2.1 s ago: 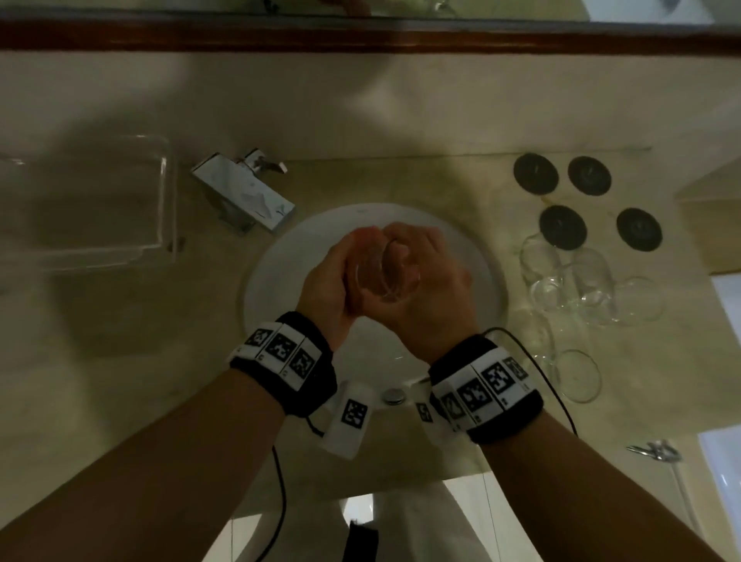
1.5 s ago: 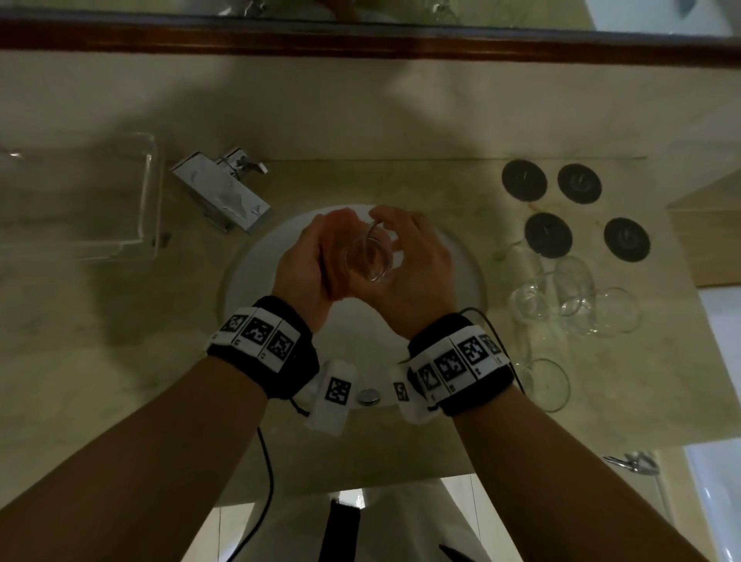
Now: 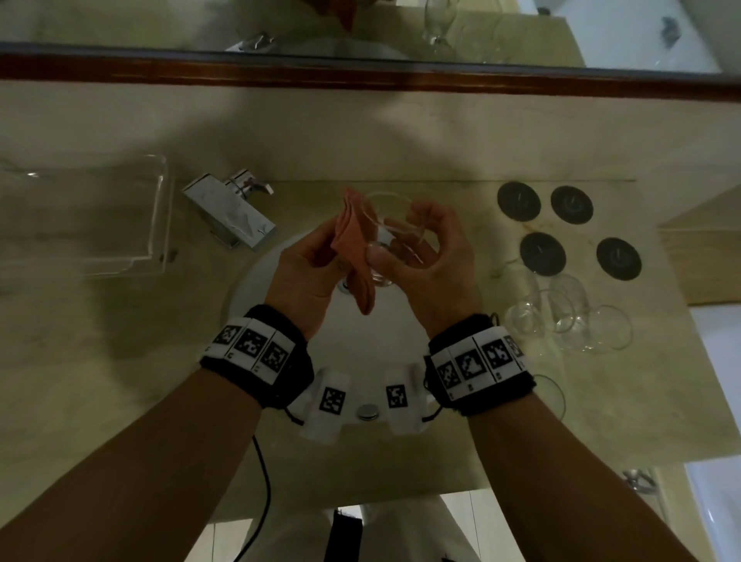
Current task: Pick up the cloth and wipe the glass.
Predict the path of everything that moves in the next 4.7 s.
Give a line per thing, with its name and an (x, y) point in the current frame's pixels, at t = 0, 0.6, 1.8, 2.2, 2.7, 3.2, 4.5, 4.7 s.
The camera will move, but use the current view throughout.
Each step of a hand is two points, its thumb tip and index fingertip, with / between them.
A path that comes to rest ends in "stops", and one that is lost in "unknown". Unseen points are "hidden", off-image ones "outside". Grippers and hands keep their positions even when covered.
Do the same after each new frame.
orange-red cloth: (353, 247) (374, 260) (374, 252) (378, 254) (378, 250) (369, 257) (363, 261) (356, 264)
clear drinking glass: (391, 234) (403, 242) (403, 234) (407, 232) (406, 229) (404, 231) (394, 257) (399, 257)
left hand: (367, 243)/(362, 213) (387, 273)/(371, 212) (382, 267)/(369, 213) (387, 264)/(372, 210) (386, 261)/(374, 208) (365, 241)/(367, 222) (368, 240)/(382, 257) (362, 230)/(380, 249)
right hand: (371, 259)/(409, 217) (397, 260)/(418, 224) (418, 232)/(413, 232) (429, 225)/(420, 228) (420, 230)/(415, 227) (386, 246)/(407, 214) (418, 226)/(411, 230) (384, 274)/(397, 237)

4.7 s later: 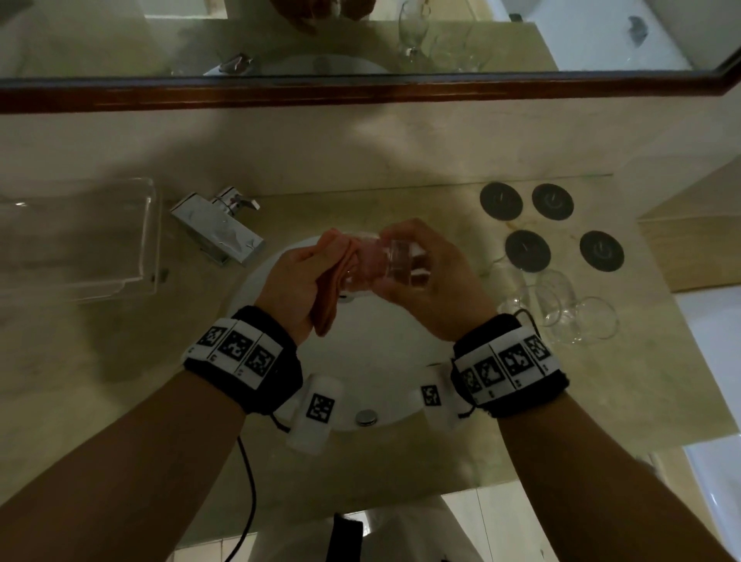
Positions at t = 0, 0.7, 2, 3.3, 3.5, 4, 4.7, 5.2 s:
orange-red cloth: (343, 272) (349, 269) (357, 276) (352, 260) (354, 263) (368, 243) (391, 232) (390, 224)
clear drinking glass: (383, 263) (377, 263) (397, 267) (416, 241) (406, 241) (417, 243) (420, 242) (423, 233)
left hand: (346, 239)/(365, 256) (354, 235)/(366, 248) (360, 243)/(374, 256) (316, 215)/(385, 225) (329, 215)/(397, 229) (342, 218)/(381, 225) (389, 200)/(412, 223) (380, 191)/(415, 209)
right hand: (369, 280)/(381, 243) (388, 241)/(390, 246) (385, 276)/(404, 240) (377, 266)/(420, 209) (367, 270)/(413, 208) (377, 265)/(425, 216) (373, 261)/(440, 228) (369, 260)/(432, 214)

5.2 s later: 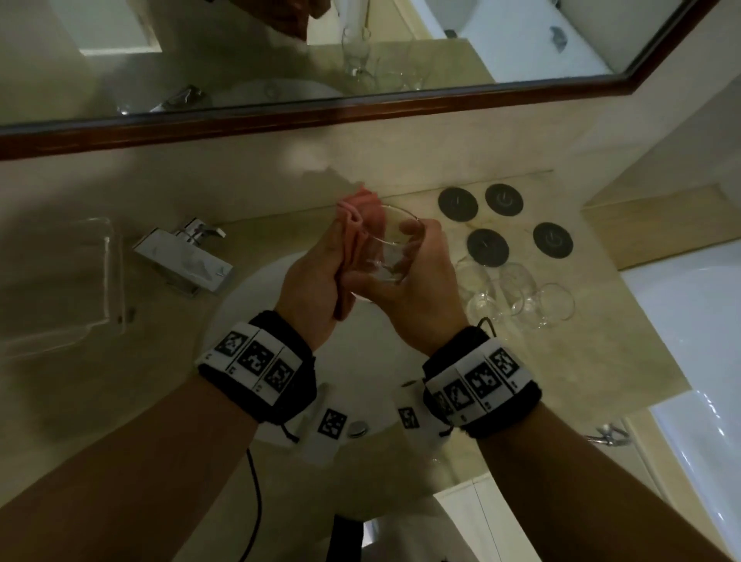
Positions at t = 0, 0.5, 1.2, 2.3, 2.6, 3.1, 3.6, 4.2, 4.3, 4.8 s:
orange-red cloth: (355, 238) (422, 240) (469, 197) (451, 221) (443, 247) (361, 279) (300, 286) (317, 278) (322, 271) (320, 256)
clear drinking glass: (388, 242) (467, 217) (524, 166) (464, 190) stops
clear drinking glass: (497, 300) (497, 300) (497, 300) (497, 300) (503, 307) (414, 264) (328, 280) (353, 256) (359, 265) (360, 241)
left hand: (342, 209)/(377, 221) (421, 214)/(445, 213) (451, 173)/(463, 177) (453, 231)/(447, 207) (440, 263)/(444, 233) (350, 289)/(361, 258) (288, 247)/(317, 269) (287, 241)/(341, 241) (289, 240)/(335, 233) (310, 247)/(325, 223)
right hand: (340, 273)/(394, 224) (434, 229)/(491, 182) (519, 164)/(532, 150) (488, 236)/(484, 202) (503, 327)/(477, 284) (408, 295)/(408, 235) (315, 304)/(324, 233) (330, 274)/(347, 212) (331, 272)/(351, 207) (329, 257)/(366, 193)

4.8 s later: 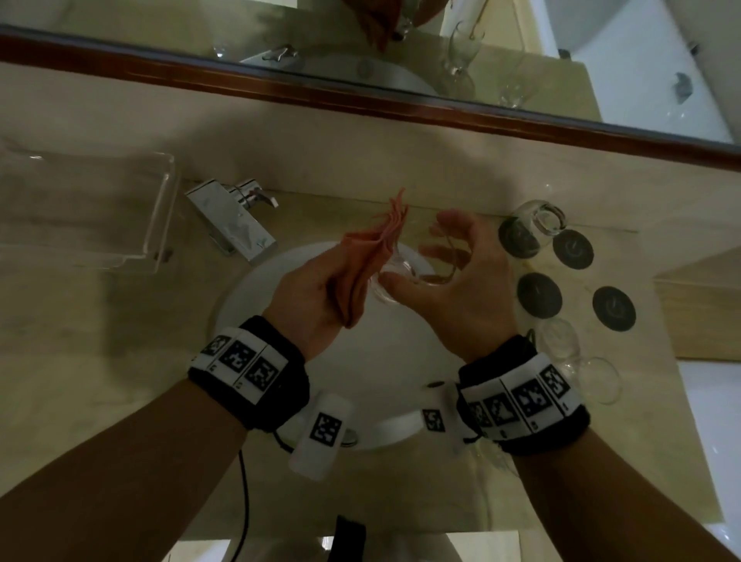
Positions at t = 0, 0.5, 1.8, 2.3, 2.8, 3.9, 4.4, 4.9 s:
orange-red cloth: (366, 262) (385, 239) (414, 254) (403, 248) (396, 250) (396, 260) (391, 246) (390, 266)
clear drinking glass: (415, 261) (425, 245) (444, 239) (439, 242) (434, 237) (434, 254) (441, 256) (435, 258)
left hand: (360, 251)/(382, 228) (421, 261)/(401, 215) (425, 241)/(430, 227) (410, 264)/(409, 230) (404, 265)/(406, 237) (399, 270)/(402, 239) (398, 255)/(406, 253) (400, 252)/(406, 256)
right hand: (377, 269)/(436, 211) (413, 260)/(447, 228) (466, 205)/(436, 227) (484, 215)/(441, 223) (474, 211)/(431, 217) (482, 223)/(428, 242) (399, 283)/(437, 209) (414, 251)/(441, 209)

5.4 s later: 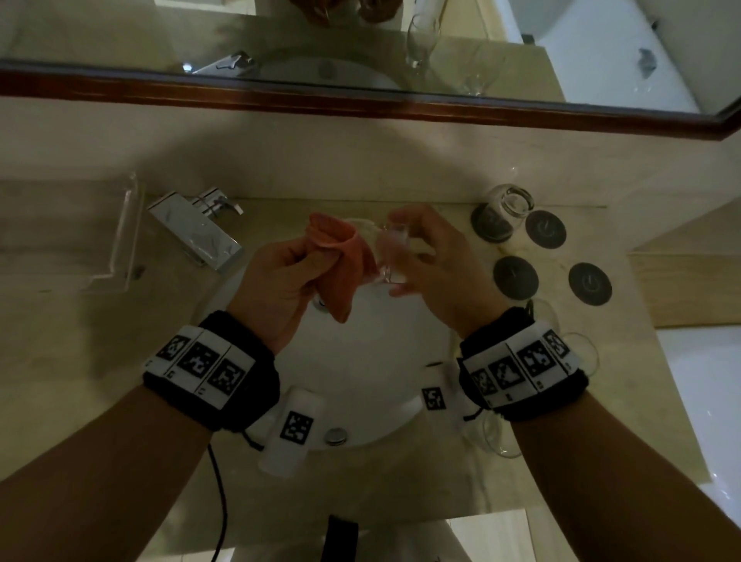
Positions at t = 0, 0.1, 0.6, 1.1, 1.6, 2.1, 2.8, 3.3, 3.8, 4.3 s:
orange-red cloth: (339, 262) (342, 265) (342, 268) (337, 265) (327, 235) (359, 253) (355, 245) (354, 236) (340, 241) (327, 278)
clear drinking glass: (380, 253) (378, 256) (377, 259) (378, 257) (408, 254) (403, 231) (397, 243) (396, 241) (382, 244) (384, 242)
left hand: (339, 247)/(354, 247) (344, 246)/(356, 248) (334, 253)/(356, 257) (330, 244)/(353, 256) (285, 222)/(326, 229) (358, 241)/(367, 232) (363, 228)/(386, 216) (364, 227)/(382, 219) (340, 233)/(367, 223) (311, 236)/(356, 244)
right hand: (375, 237)/(384, 225) (383, 231)/(384, 244) (380, 239)/(383, 251) (370, 263)/(383, 243) (379, 290)/(411, 244) (374, 262)/(426, 220) (365, 249)/(398, 215) (356, 263)/(407, 212) (328, 269)/(404, 208) (325, 275)/(389, 212)

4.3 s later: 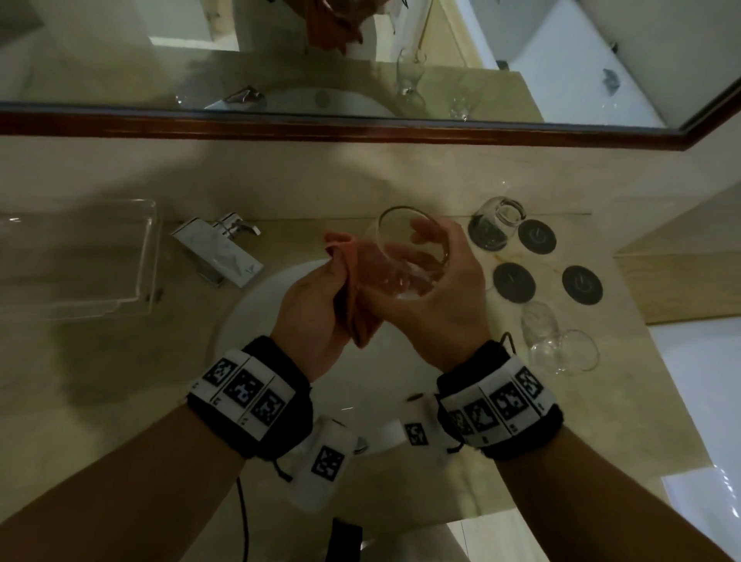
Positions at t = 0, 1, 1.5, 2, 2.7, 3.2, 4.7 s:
orange-red cloth: (353, 287) (366, 289) (355, 280) (437, 255) (561, 243) (532, 246) (419, 303)
clear drinking glass: (408, 251) (387, 263) (398, 268) (485, 249) (585, 222) (547, 227) (570, 228)
clear drinking glass: (567, 352) (567, 352) (567, 352) (567, 352) (567, 352) (567, 352) (455, 293)
left hand: (339, 250)/(376, 256) (371, 271)/(384, 282) (357, 249)/(383, 257) (433, 222)/(470, 233) (550, 221)/(554, 223) (515, 233)/(524, 233) (401, 278)/(441, 300)
right hand: (357, 283)/(409, 225) (376, 291)/(386, 244) (391, 300)/(399, 251) (480, 274)/(495, 226) (577, 233)/(589, 207) (545, 234)/(556, 203) (435, 314)/(462, 254)

